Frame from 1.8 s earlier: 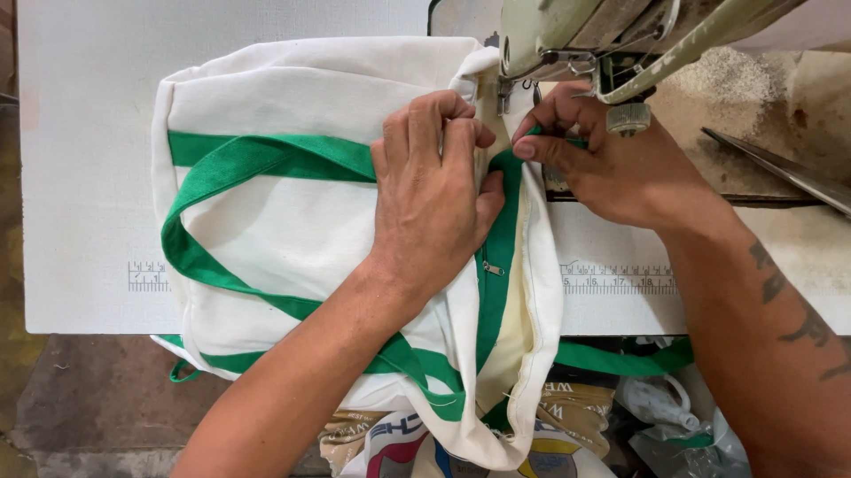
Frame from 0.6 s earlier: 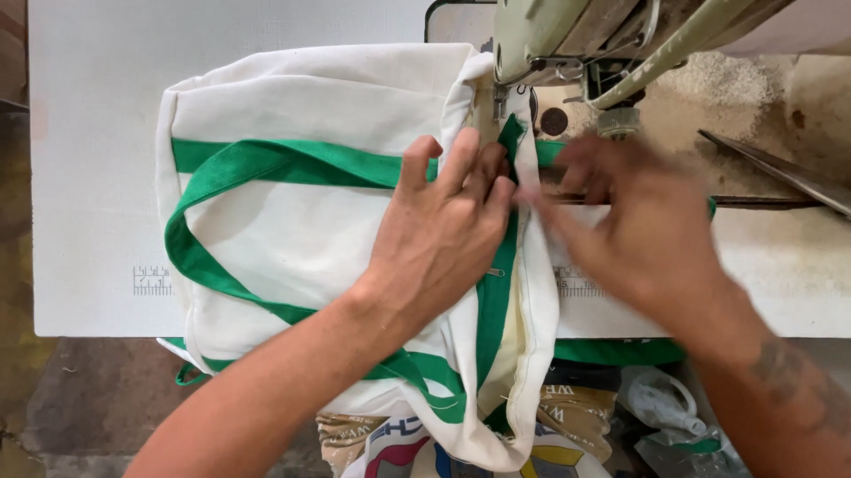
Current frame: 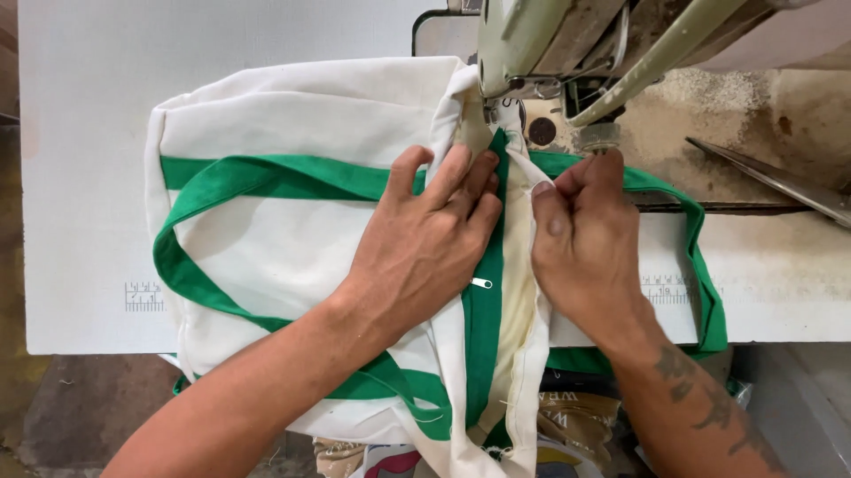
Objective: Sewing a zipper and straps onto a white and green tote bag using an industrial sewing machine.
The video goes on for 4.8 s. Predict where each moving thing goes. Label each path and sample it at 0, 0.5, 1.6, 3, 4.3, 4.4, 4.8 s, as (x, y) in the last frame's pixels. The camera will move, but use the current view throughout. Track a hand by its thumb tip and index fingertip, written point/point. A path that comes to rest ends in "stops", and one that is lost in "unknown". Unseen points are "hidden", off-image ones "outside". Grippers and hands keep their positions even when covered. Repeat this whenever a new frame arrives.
left hand: (477, 208)/(481, 189) (473, 208)/(478, 197) (491, 204)/(489, 182) (460, 207)/(452, 162) (490, 224)/(494, 186) (488, 226)/(494, 186) (482, 218)/(491, 179)
right hand: (548, 187)/(568, 193) (534, 164)/(546, 193) (499, 254)/(503, 223) (491, 255)/(491, 185) stops

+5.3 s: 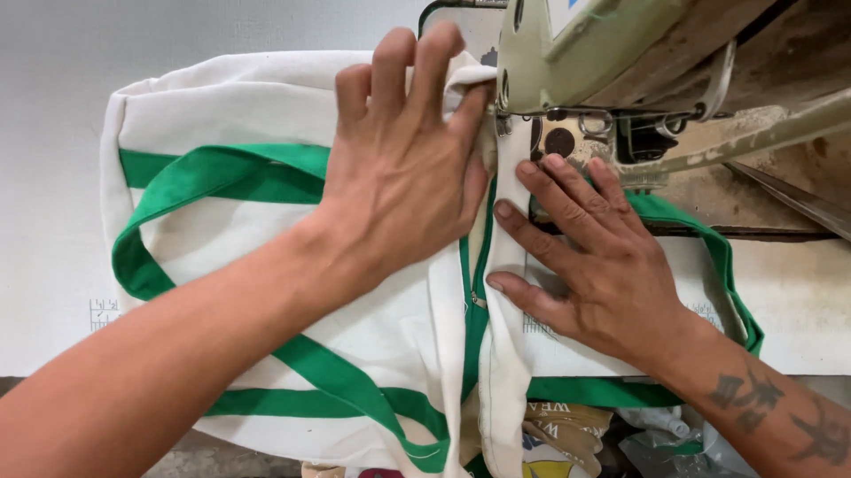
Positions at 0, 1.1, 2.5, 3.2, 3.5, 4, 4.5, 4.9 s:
white tote bag with green straps and zipper: (319, 259) (319, 260) (318, 270) (309, 264) (308, 264) (304, 263) (298, 248) (299, 242)
left hand: (479, 151)/(480, 88) (510, 157)/(498, 80) (470, 278)/(499, 216) (461, 279)/(487, 202) (460, 279)/(465, 218) (461, 274)/(479, 201) (460, 252)/(483, 177) (460, 242)/(482, 170)
right hand: (489, 278)/(495, 206) (491, 276)/(493, 214) (498, 274)/(514, 183) (494, 273)/(508, 188) (492, 274)/(503, 190) (495, 271)/(501, 196) (495, 250)/(501, 177) (496, 241)/(502, 170)

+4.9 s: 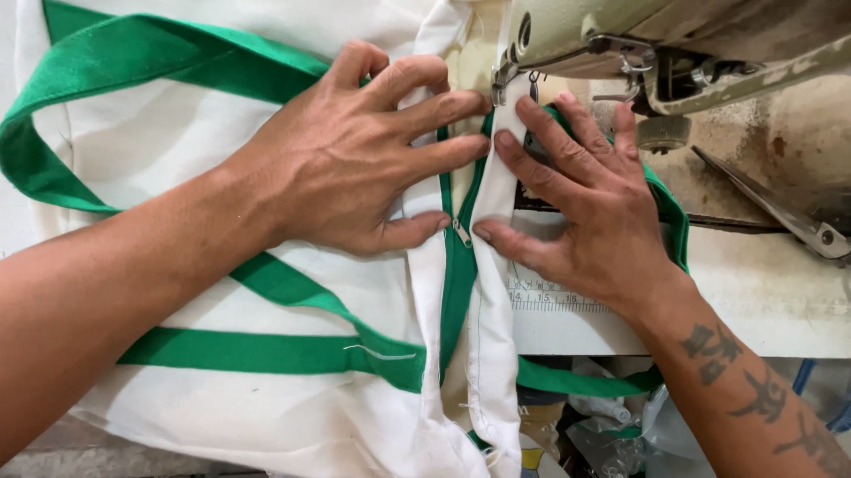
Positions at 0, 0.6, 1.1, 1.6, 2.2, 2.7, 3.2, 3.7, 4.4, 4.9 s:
white tote bag with green straps and zipper: (273, 206) (298, 210) (310, 220) (311, 219) (321, 212) (346, 241) (324, 220) (314, 215) (304, 199) (310, 208)
left hand: (450, 217)/(481, 141) (467, 463)/(489, 408) (459, 359)/(480, 256) (460, 380)/(494, 279) (391, 330)/(442, 331) (452, 388)/(457, 390) (463, 383)/(469, 262) (435, 372)/(484, 272) (422, 363)/(489, 248) (435, 359)/(490, 250)
right hand: (482, 222)/(498, 144) (516, 335)/(557, 297) (498, 336)/(531, 357) (494, 352)/(515, 345) (485, 338)/(518, 314) (470, 331)/(481, 334) (472, 344)/(529, 334) (473, 360)/(489, 373) (465, 355)/(489, 359) (501, 270)/(522, 202)

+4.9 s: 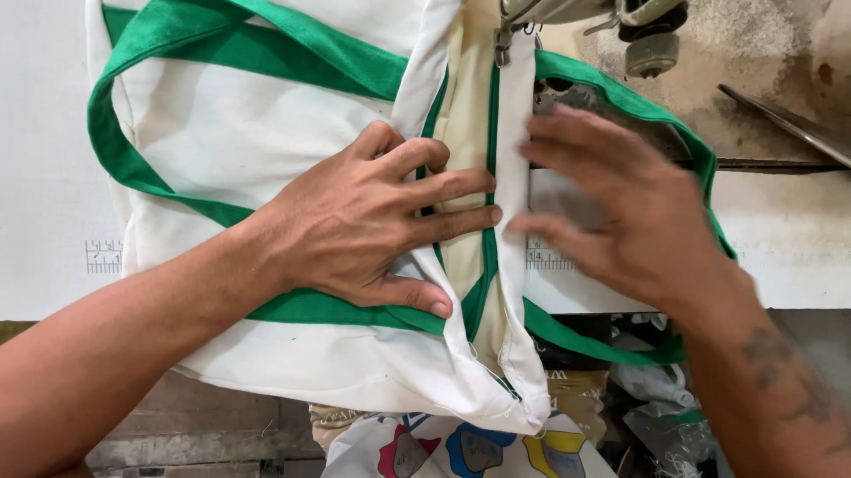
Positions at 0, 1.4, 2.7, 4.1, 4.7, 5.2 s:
white tote bag with green straps and zipper: (326, 183) (306, 175) (344, 187) (328, 197) (327, 192) (324, 186)
left hand: (451, 317)/(499, 212) (449, 239)/(486, 158) (498, 467)/(476, 449) (466, 353)/(489, 279) (477, 327)/(484, 272) (475, 293)/(483, 239)
right hand: (513, 232)/(528, 162) (505, 218)/(495, 136) (591, 352)/(624, 314) (502, 312)/(533, 305) (504, 329)/(509, 333) (507, 335)/(518, 340)

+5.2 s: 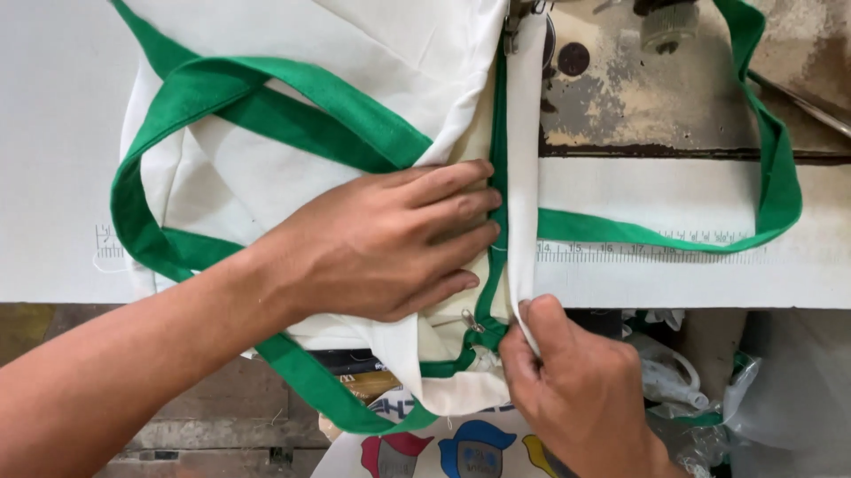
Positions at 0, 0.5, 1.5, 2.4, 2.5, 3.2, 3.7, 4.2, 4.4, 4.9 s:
white tote bag with green straps and zipper: (332, 173) (334, 168) (334, 147) (323, 133) (322, 125) (315, 108) (348, 126) (339, 124) (336, 128) (330, 128)
left hand: (485, 284)/(494, 227) (468, 273)/(498, 234) (481, 237)/(504, 181) (468, 218)/(505, 149) (467, 209)/(505, 139) (469, 373)/(462, 275) (541, 398)/(515, 328) (485, 259)/(505, 183) (484, 262)/(490, 188) (470, 271)/(490, 200)
right hand: (518, 328)/(528, 332) (551, 224)/(564, 167) (494, 249)/(513, 140) (504, 233)/(505, 93) (508, 225)/(507, 85) (565, 152)/(618, 76) (535, 258)/(553, 228) (518, 279)/(545, 251) (513, 288)/(544, 256) (482, 303)/(507, 253)

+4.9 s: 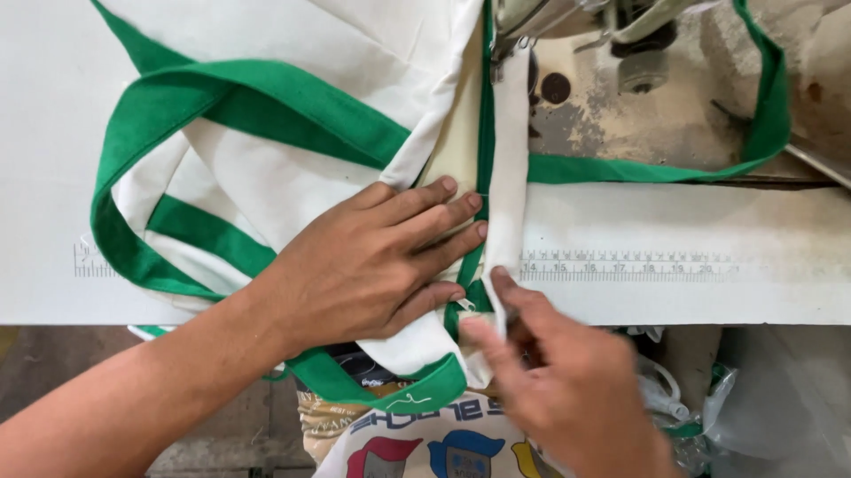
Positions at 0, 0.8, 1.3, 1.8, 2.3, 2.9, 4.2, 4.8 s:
white tote bag with green straps and zipper: (326, 153) (326, 136) (320, 135) (319, 137) (316, 128) (351, 113) (307, 69) (318, 85)
left hand: (464, 295)/(484, 225) (478, 239)/(481, 203) (477, 221)/(498, 146) (468, 230)/(493, 162) (461, 227)/(493, 164) (491, 63)/(493, 44) (435, 209)/(462, 157) (541, 345)/(512, 233)
right hand: (475, 327)/(500, 276) (481, 261)/(495, 177) (487, 257)/(513, 120) (477, 264)/(495, 161) (483, 256)/(492, 153) (499, 236)/(495, 143) (488, 219)/(490, 100) (495, 203)/(499, 155)

